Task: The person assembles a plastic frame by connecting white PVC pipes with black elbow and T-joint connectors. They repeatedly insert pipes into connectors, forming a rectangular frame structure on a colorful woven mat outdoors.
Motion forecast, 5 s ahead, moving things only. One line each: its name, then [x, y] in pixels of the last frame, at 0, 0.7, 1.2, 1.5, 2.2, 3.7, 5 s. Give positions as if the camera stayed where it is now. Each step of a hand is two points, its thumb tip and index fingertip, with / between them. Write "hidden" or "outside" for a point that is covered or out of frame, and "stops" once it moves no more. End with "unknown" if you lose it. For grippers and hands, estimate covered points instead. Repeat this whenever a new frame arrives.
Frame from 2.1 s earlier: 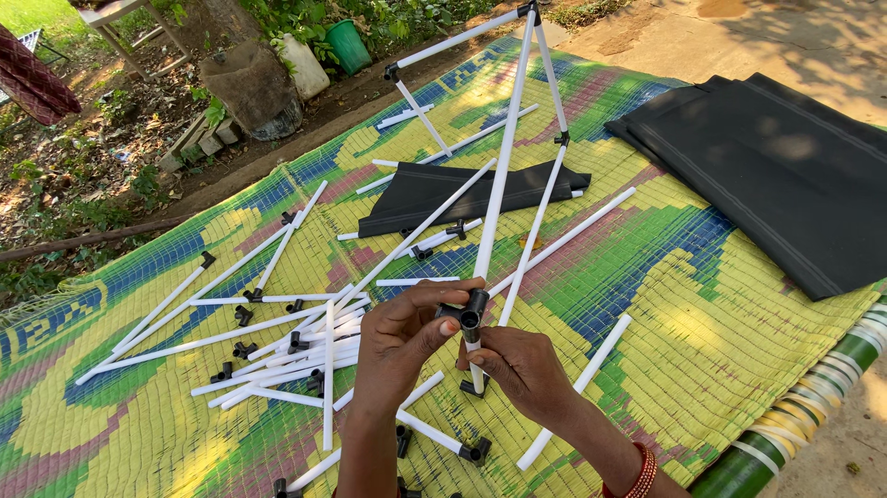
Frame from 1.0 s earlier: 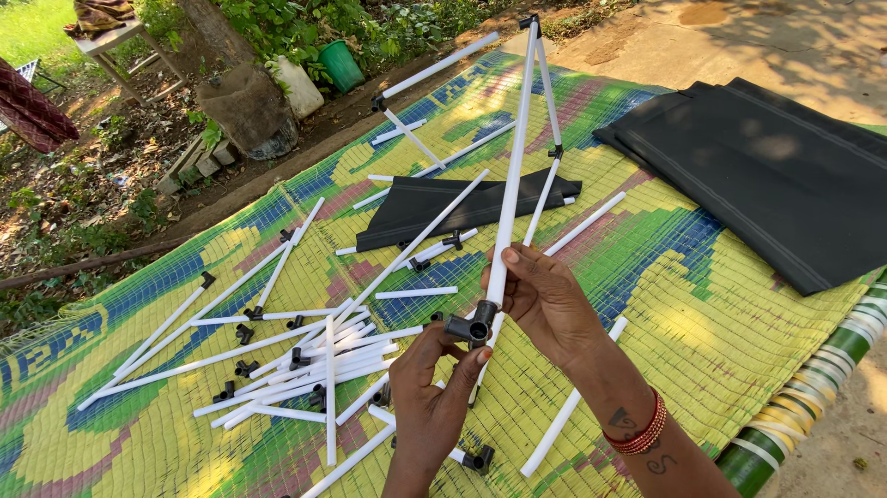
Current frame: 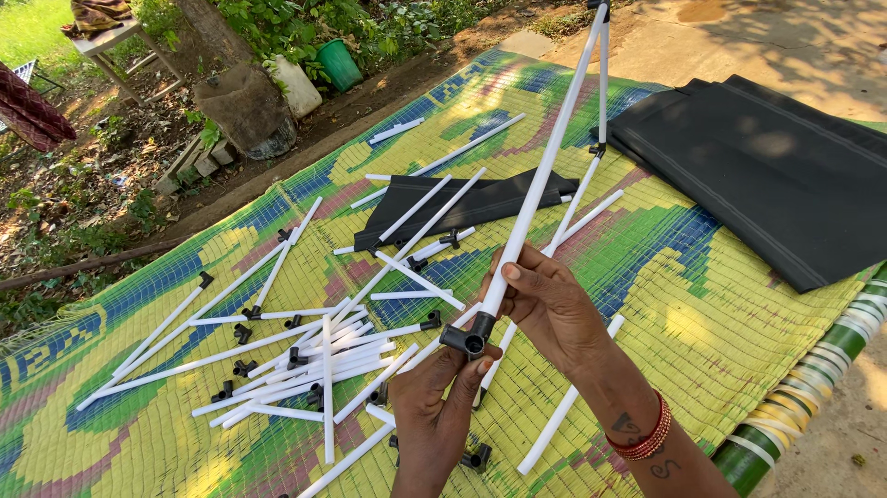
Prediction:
rectangular white pipe frame with black connectors: [542, 173] [538, 194] [457, 204] [481, 201] [524, 196] [537, 193] [459, 156]
left hand: [485, 358]/[489, 344] [513, 399]/[513, 382] [555, 428]/[553, 416] [479, 423]/[505, 393] [425, 393]/[451, 369] [463, 398]/[486, 395] [407, 353]/[383, 317]
right hand: [509, 265]/[499, 264] [551, 170]/[533, 184] [476, 190]/[470, 212] [488, 194]/[473, 219] [516, 287]/[509, 289] [538, 226]/[533, 217] [555, 299]/[562, 286]

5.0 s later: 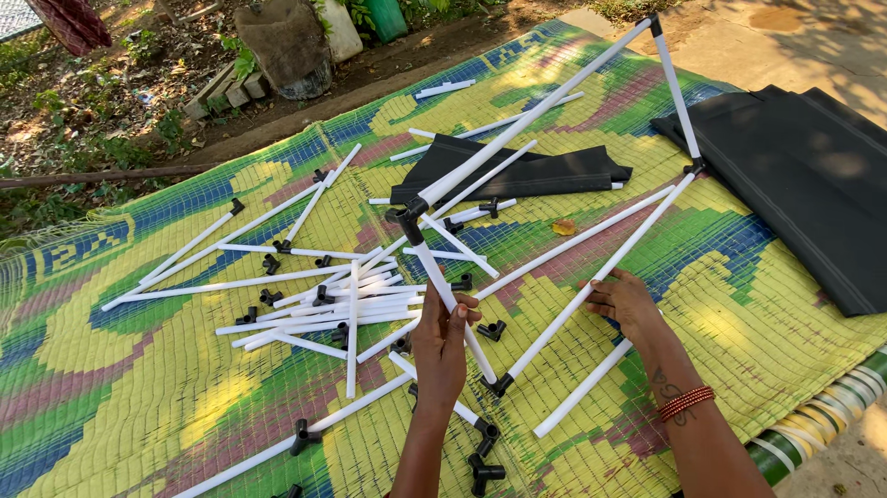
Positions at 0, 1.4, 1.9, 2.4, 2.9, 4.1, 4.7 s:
rectangular white pipe frame with black connectors: [534, 116] [431, 114] [425, 124] [415, 132] [436, 124] [622, 315] [617, 312]
left hand: [460, 304]/[439, 265] [396, 300]/[371, 267] [408, 300]/[379, 264] [405, 299]/[377, 265] [425, 301]/[397, 265] [399, 303]/[389, 268] [387, 295]/[405, 275]
right hand: [595, 280]/[601, 270] [602, 265]/[613, 246] [611, 262]/[621, 245] [616, 259]/[621, 242] [609, 260]/[618, 238] [539, 363]/[552, 360] [557, 345]/[550, 331]

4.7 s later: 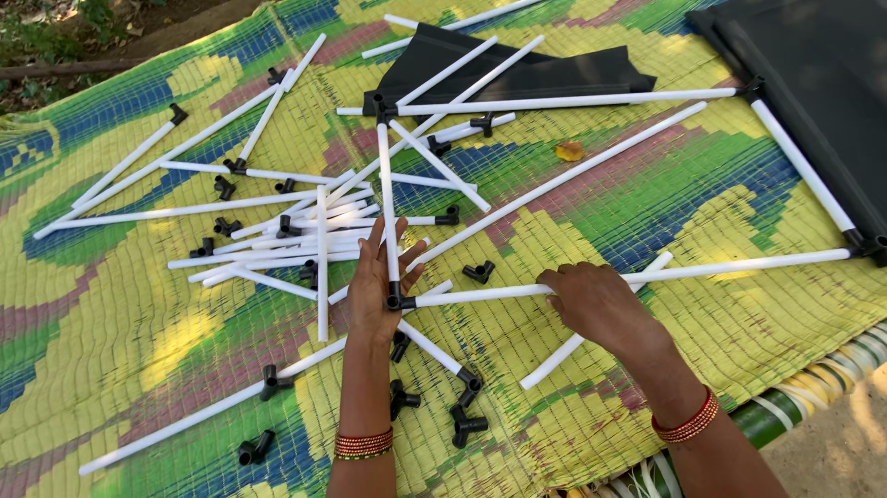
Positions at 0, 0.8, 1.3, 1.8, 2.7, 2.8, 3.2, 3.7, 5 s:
rectangular white pipe frame with black connectors: [631, 278] [667, 257] [713, 240] [698, 254] [660, 268] [668, 252] [668, 252] [668, 252] [686, 245]
short white pipe: [579, 339] [579, 339] [579, 339] [579, 339] [579, 339] [579, 339] [589, 307] [518, 323] [488, 258]
left hand: [361, 241]/[383, 217] [412, 249]/[417, 234] [480, 266]/[468, 234] [477, 292]/[460, 235] [447, 291]/[454, 261] [415, 272]/[416, 247] [381, 276]/[369, 251] [428, 288]/[418, 249] [516, 287]/[503, 287]
right hand: [553, 303]/[547, 287] [559, 286]/[567, 284] [602, 264]/[616, 253] [498, 320]/[506, 260] [509, 314]/[507, 304] [542, 286]/[542, 276] [532, 350]/[520, 336] [481, 356]/[481, 331] [538, 296]/[530, 276]

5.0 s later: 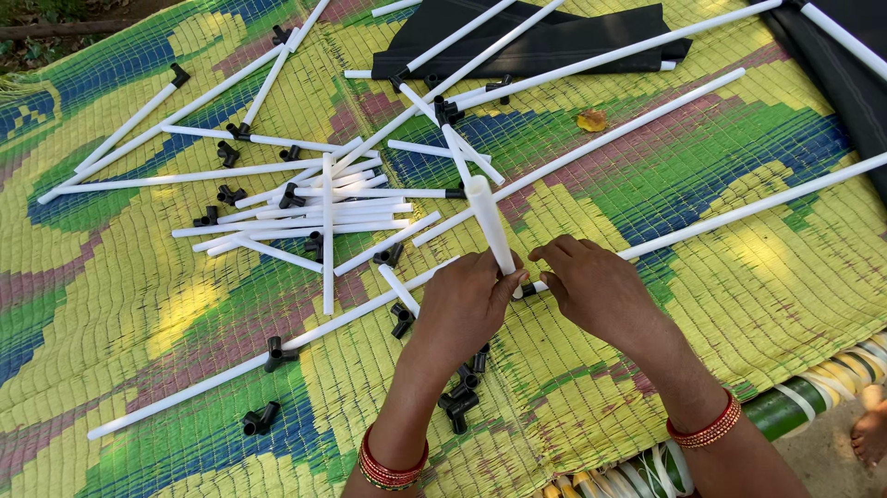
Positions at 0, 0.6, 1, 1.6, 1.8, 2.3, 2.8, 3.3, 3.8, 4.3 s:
rectangular white pipe frame with black connectors: [714, 224] [733, 218] [725, 225] [715, 241] [722, 208] [701, 218] [706, 229] [707, 246] [713, 221] [714, 222]
short white pipe: [495, 238] [554, 278] [506, 248] [459, 230] [457, 248] [547, 265] [667, 434] stops
short white pipe: [328, 232] [328, 232] [328, 232] [328, 232] [328, 232] [328, 232] [333, 233] [337, 193] [320, 162] [305, 165]
left hand: [524, 271]/[510, 270] [544, 295]/[547, 266] [539, 276]/[545, 267] [456, 280]/[477, 306] [482, 304]/[469, 325] [568, 329]/[552, 280] [334, 271]/[318, 266] [358, 255]/[346, 249] [391, 219]/[385, 211] [385, 221]/[381, 210]
right hand: [548, 278]/[539, 256] [529, 300]/[531, 290] [512, 313]/[518, 269] [491, 341]/[525, 330] [501, 343]/[534, 342] [540, 318]/[527, 283] [588, 309]/[582, 300] [529, 302]/[541, 287] [529, 368]/[550, 352] [529, 366]/[550, 351]

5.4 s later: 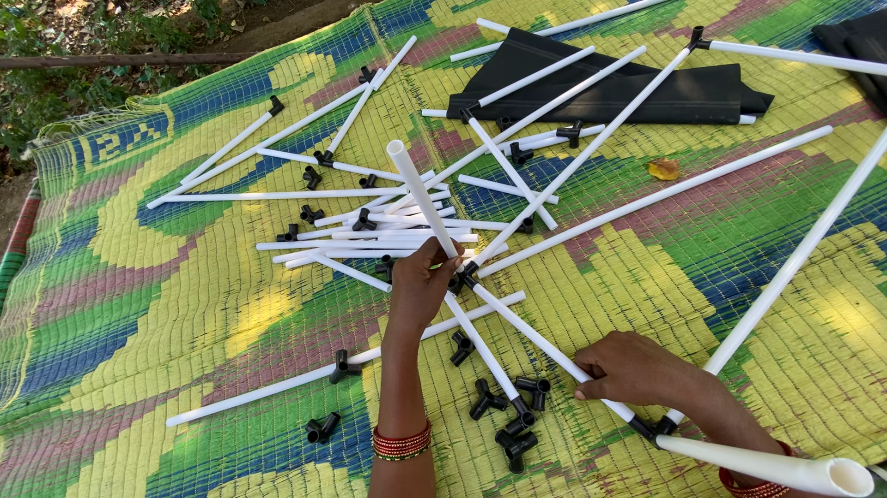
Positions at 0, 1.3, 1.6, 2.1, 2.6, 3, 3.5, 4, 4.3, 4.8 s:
rectangular white pipe frame with black connectors: [783, 281] [802, 277] [782, 281] [782, 254] [781, 256] [775, 257] [769, 263] stops
short white pipe: [427, 208] [428, 202] [434, 200] [396, 242] [460, 189] stops
left hand: [457, 259]/[458, 246] [450, 252]/[442, 225] [437, 244]/[453, 242] [399, 254]/[431, 280] [346, 237]/[349, 229] [402, 285]/[386, 268] [433, 277]/[421, 262] [366, 263]/[340, 246] [422, 253]/[403, 232] [423, 270]/[417, 251]
right hand: [577, 400]/[601, 392] [555, 385]/[571, 377] [525, 365]/[524, 361] [531, 371]/[535, 382] [575, 362]/[568, 356] [604, 350]/[595, 330] [672, 275]/[660, 266] [666, 281]/[663, 269] [655, 308]/[656, 292] [651, 307]/[657, 292]

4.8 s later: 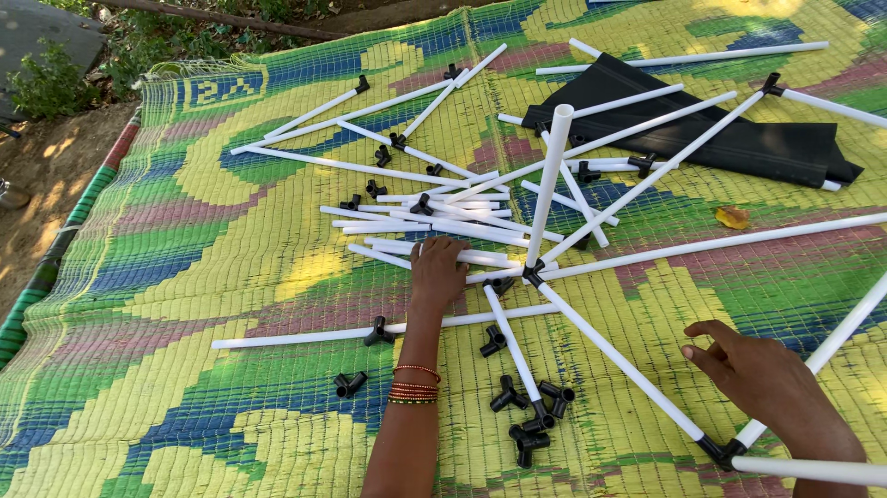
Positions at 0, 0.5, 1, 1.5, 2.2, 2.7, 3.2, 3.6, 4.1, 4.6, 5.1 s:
rectangular white pipe frame with black connectors: [852, 321] [852, 321] [879, 336] [857, 328] [677, 352] [584, 361] [578, 352] [681, 181] [672, 186] [673, 185] [666, 189]
short white pipe: [441, 253] [416, 223] [606, 374] [674, 401] [327, 229] [357, 250] [636, 195] [798, 134] [827, 146] [825, 155] [869, 179]
left hand: [466, 266]/[465, 247] [415, 235]/[411, 217] [623, 428]/[620, 386] [724, 464]/[706, 392] [359, 229]/[335, 214] [389, 222]/[374, 216] [651, 165]/[656, 198] [838, 72]/[816, 128] outside/[846, 144] [880, 113]/[839, 159] outside/[878, 208]
right hand: [688, 352]/[696, 340] [735, 351]/[741, 334] [835, 357]/[827, 333] [783, 349]/[781, 324] [669, 367]/[695, 353] [580, 374]/[586, 358] [797, 268]/[785, 267] [769, 273]/[776, 253] [759, 282]/[759, 259] [755, 281]/[751, 259] [752, 283]/[748, 262]

